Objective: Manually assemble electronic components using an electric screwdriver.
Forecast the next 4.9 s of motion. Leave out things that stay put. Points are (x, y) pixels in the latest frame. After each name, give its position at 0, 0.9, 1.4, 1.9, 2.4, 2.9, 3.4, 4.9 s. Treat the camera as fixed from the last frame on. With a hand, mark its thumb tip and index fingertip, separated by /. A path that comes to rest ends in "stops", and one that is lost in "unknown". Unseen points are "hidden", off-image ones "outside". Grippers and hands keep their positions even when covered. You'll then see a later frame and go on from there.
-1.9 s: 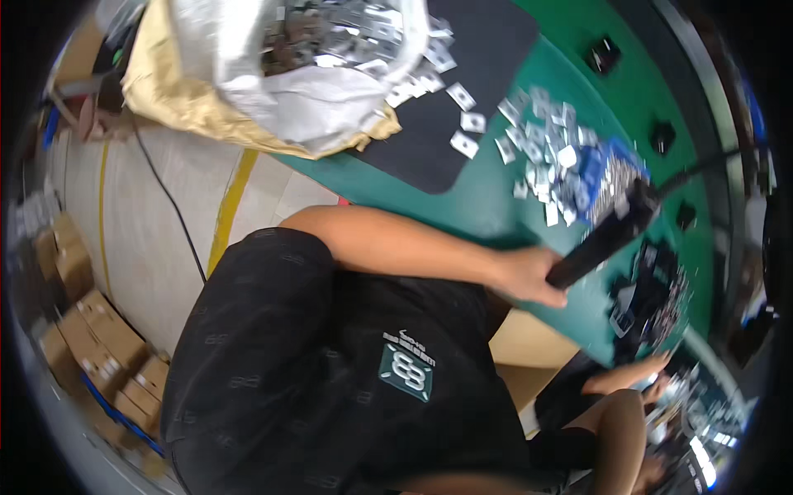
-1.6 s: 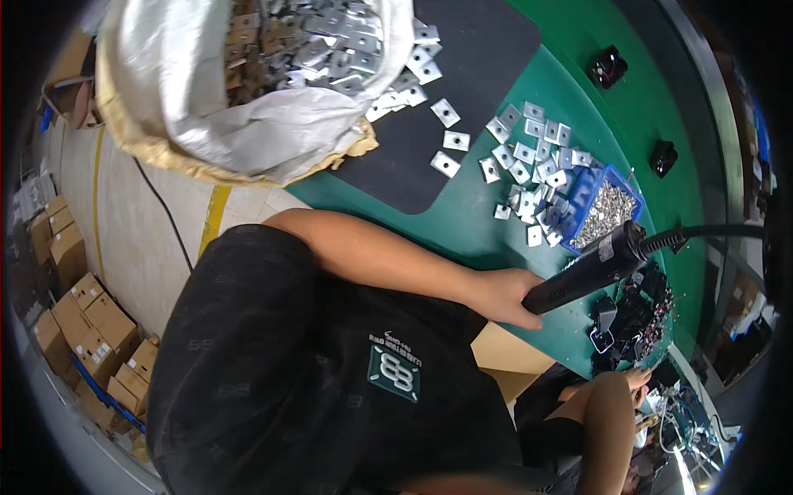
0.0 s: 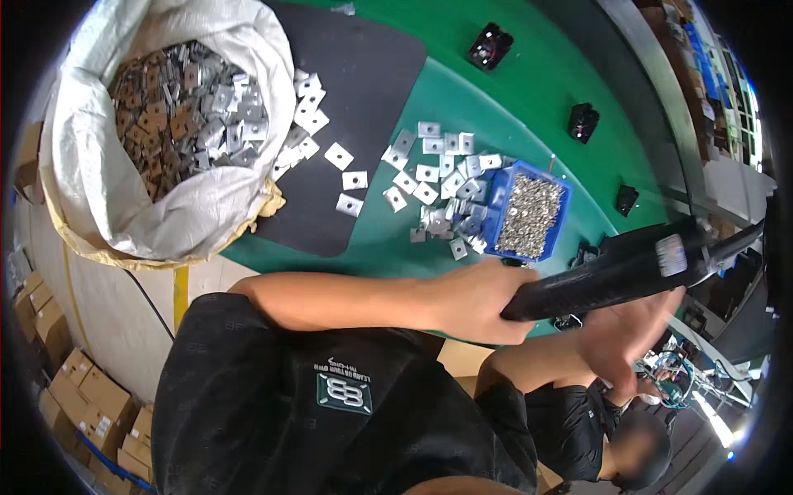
black electric screwdriver: (613, 272) (647, 173) (684, 228) (691, 238) (694, 247) (695, 286) (686, 286) (680, 274)
black plastic housing: (491, 47) (491, 47) (491, 47) (491, 47) (460, 26) (448, 96) (456, 96) (456, 96)
small metal plate with hole: hidden (326, 6) outside (457, 14) (442, 18) (441, 88) (456, 92) (456, 92)
left hand: (524, 327)/(525, 300) (325, 10)/(307, 5) outside (451, 10)/(451, 0) (447, 18)/(444, 4) (442, 88)/(453, 72) (540, 226)/(555, 205) (523, 209)/(532, 179)
right hand: (602, 440)/(669, 310) (613, 159)/(623, 132) (664, 208)/(669, 166) (666, 226)/(669, 175) (671, 236)/(677, 179) (707, 307)/(731, 245) (700, 334)/(731, 262) (691, 326)/(732, 254)

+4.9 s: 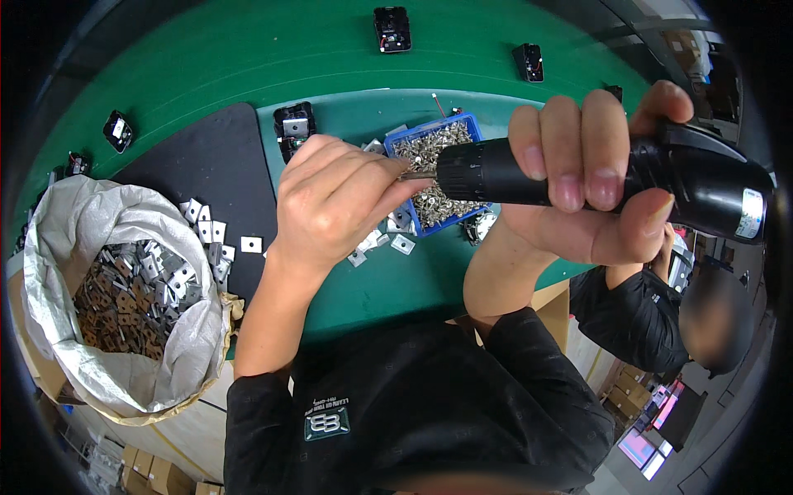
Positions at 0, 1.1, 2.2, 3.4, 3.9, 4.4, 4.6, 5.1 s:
black electric screwdriver: (605, 176) (386, 80) (591, 144) (539, 69) (554, 89) (534, 82) (531, 75) (549, 65)
black plastic housing: (296, 130) (312, 137) (306, 121) (258, 62) (293, 46) stops
small metal plate with hole: (295, 127) (321, 129) (315, 111) (249, 61) (200, 77) stops
small metal plate with hole: hidden hidden hidden (308, 208) (318, 196) (291, 180) (303, 116) (335, 28)
left hand: (414, 189)/(397, 160) (326, 163)/(310, 102) (332, 147)/(295, 87) (266, 85)/(236, 40) (300, 208)/(283, 197) (278, 194)/(266, 187) (276, 132)/(269, 125) (305, 32)/(299, 27)
right hand: (659, 239)/(679, 97) (331, 80)/(391, 13) (588, 115)/(628, 63) (512, 56)/(486, 29) (541, 50)/(522, 8) (510, 35)/(499, 9) (504, 41)/(493, 13) (508, 64)/(494, 23)

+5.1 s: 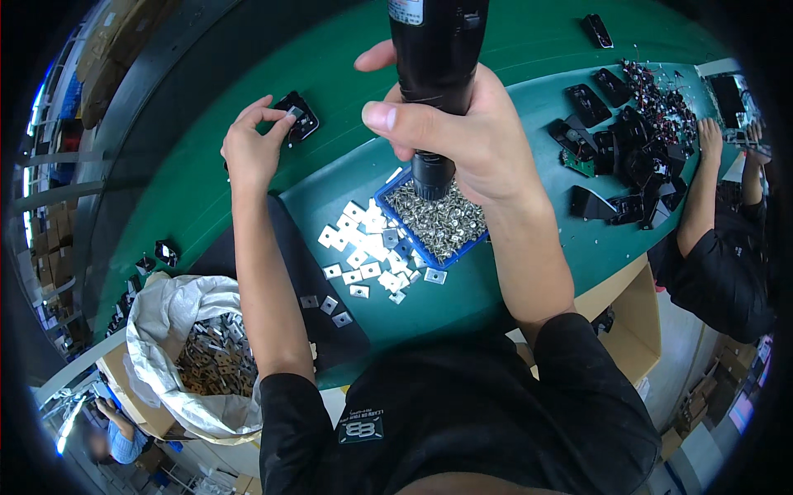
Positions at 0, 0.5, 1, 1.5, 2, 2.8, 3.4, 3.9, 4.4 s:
black electric screwdriver: (436, 74) (444, 79) (496, 93) (501, 121) (490, 119) (360, 153) (326, 171) (319, 179) (373, 196)
black plastic housing: (296, 118) (298, 135) (324, 202) (319, 201) (319, 201) (319, 201) (331, 203) (327, 204) (315, 194)
small metal plate with hole: (295, 113) (299, 128) (322, 196) (320, 198) (320, 198) (320, 198) (330, 194) (326, 195) (313, 188)
left hand: (284, 117)/(278, 114) (293, 132)/(284, 120) (318, 193)/(309, 176) (422, 223)/(407, 206) (413, 216)/(405, 208) (349, 234)/(291, 182) (355, 222)/(314, 175) (354, 220)/(315, 175) (340, 204)/(302, 166)
right hand: (372, 120)/(365, 68) (376, 120)/(370, 65) (445, 92)/(410, 55) (496, 107)/(478, 150) (508, 111)/(429, 28) (321, 169)/(334, 75) (290, 181)/(306, 106) (288, 193)/(297, 143) (354, 226)/(334, 66)

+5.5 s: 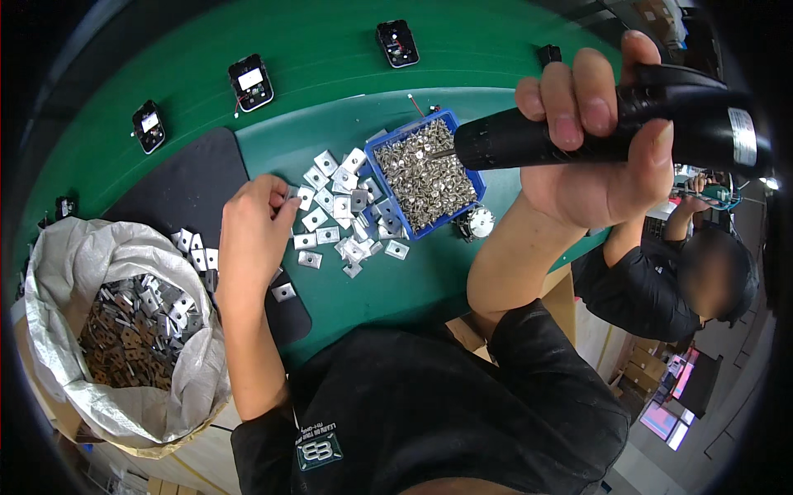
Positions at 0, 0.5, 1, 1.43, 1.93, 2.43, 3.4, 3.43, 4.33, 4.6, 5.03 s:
black electric screwdriver: (610, 130) (642, 144) (649, 142) (622, 127) (586, 135) (584, 157) (551, 150) (548, 147) (381, 91) (377, 88) (358, 116)
black plastic housing: (396, 43) (396, 43) (396, 43) (338, 67) (296, 142) (296, 142) (296, 142) (296, 142) (297, 145) (293, 144) (285, 145)
small metal plate with hole: (292, 192) (364, 36) (369, 46) (340, 61) (292, 139) (292, 139) (292, 139) (292, 139) (290, 135) (286, 135) (279, 139)
left hand: (289, 203)/(278, 189) (359, 43)/(349, 37) (369, 46)/(361, 35) (341, 57)/(336, 40) (279, 172)/(271, 138) (407, 207)/(394, 179) (375, 194)/(369, 175) (372, 192)/(367, 173) (319, 172)/(291, 110) stops
right hand: (676, 159)/(634, 30) (678, 173)/(628, 49) (680, 167)/(623, 51) (665, 153)/(617, 41) (641, 160)/(606, 53) (661, 207)/(633, 80) (626, 200)/(600, 23) (620, 205)/(600, 24) (334, 80)/(393, 20) (332, 80)/(388, 25) (289, 130)/(329, 80)

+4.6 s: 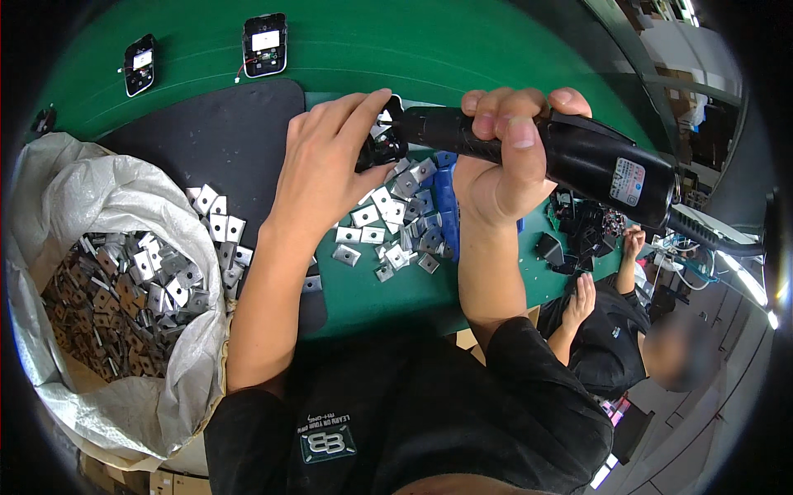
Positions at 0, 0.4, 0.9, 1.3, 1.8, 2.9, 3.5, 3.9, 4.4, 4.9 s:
black electric screwdriver: (541, 148) (531, 172) (620, 236) (607, 228) (646, 228) (632, 213) (663, 212) (635, 194) (649, 220) (659, 285)
black plastic housing: (382, 134) (379, 134) (381, 66) (281, 41) stops
black plastic housing: (582, 121) (582, 121) (582, 121) (582, 121) (582, 121) (582, 121) (582, 121) (557, 97) (372, 153) (415, 166)
small metal plate with hole: (382, 123) (378, 125) (377, 59) (293, 37) stops
small metal plate with hole: hidden hidden (375, 166) (375, 166) (372, 155) (552, 96) (538, 86) (528, 70) (359, 136) (402, 162)
left hand: (381, 164)/(386, 94) (380, 163)/(386, 95) (370, 90)/(378, 30) (363, 110)/(384, 52) (374, 166)/(372, 147) (551, 98)/(544, 85) (538, 86)/(533, 75) (528, 68)/(525, 54) (354, 137)/(353, 112) (480, 242)/(481, 200)
right hand: (514, 120)/(566, 96) (446, 141)/(516, 122) (633, 232)/(662, 191) (600, 210)/(627, 176) (644, 224)/(655, 156) (597, 280)/(610, 209) (637, 281)/(631, 226) (622, 266)/(623, 209) (625, 222)/(632, 159) (670, 307)/(699, 232)

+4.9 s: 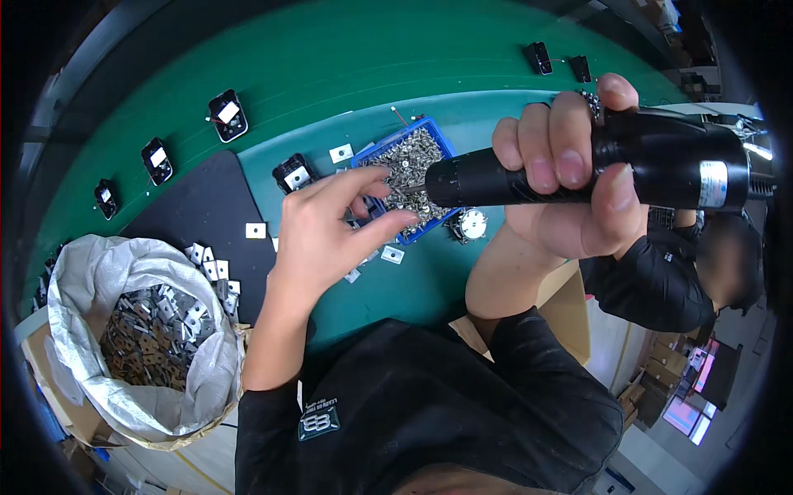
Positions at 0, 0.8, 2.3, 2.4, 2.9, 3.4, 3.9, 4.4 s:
black electric screwdriver: (589, 168) (581, 172) (353, 167) (349, 172) (482, 145) (488, 82) (482, 83) (476, 91)
black plastic housing: (295, 176) (295, 176) (283, 184) (280, 185) (274, 159) (279, 96) stops
small metal plate with hole: (297, 178) (297, 178) (282, 172) (279, 173) (270, 153) (281, 92) stops
left hand: (402, 216)/(384, 177) (402, 211)/(402, 191) (321, 205)/(295, 151) (320, 204)/(295, 151) (307, 172)/(283, 122) (290, 125)/(275, 87) (306, 191)/(296, 182) (309, 190)/(301, 183)
right hand: (628, 194)/(610, 58) (641, 223)/(630, 96) (308, 178)/(346, 129) (302, 186)/(335, 142) (476, 142)/(532, 24) (407, 96)/(427, 47) (397, 101)/(419, 51) (396, 106)/(418, 59)

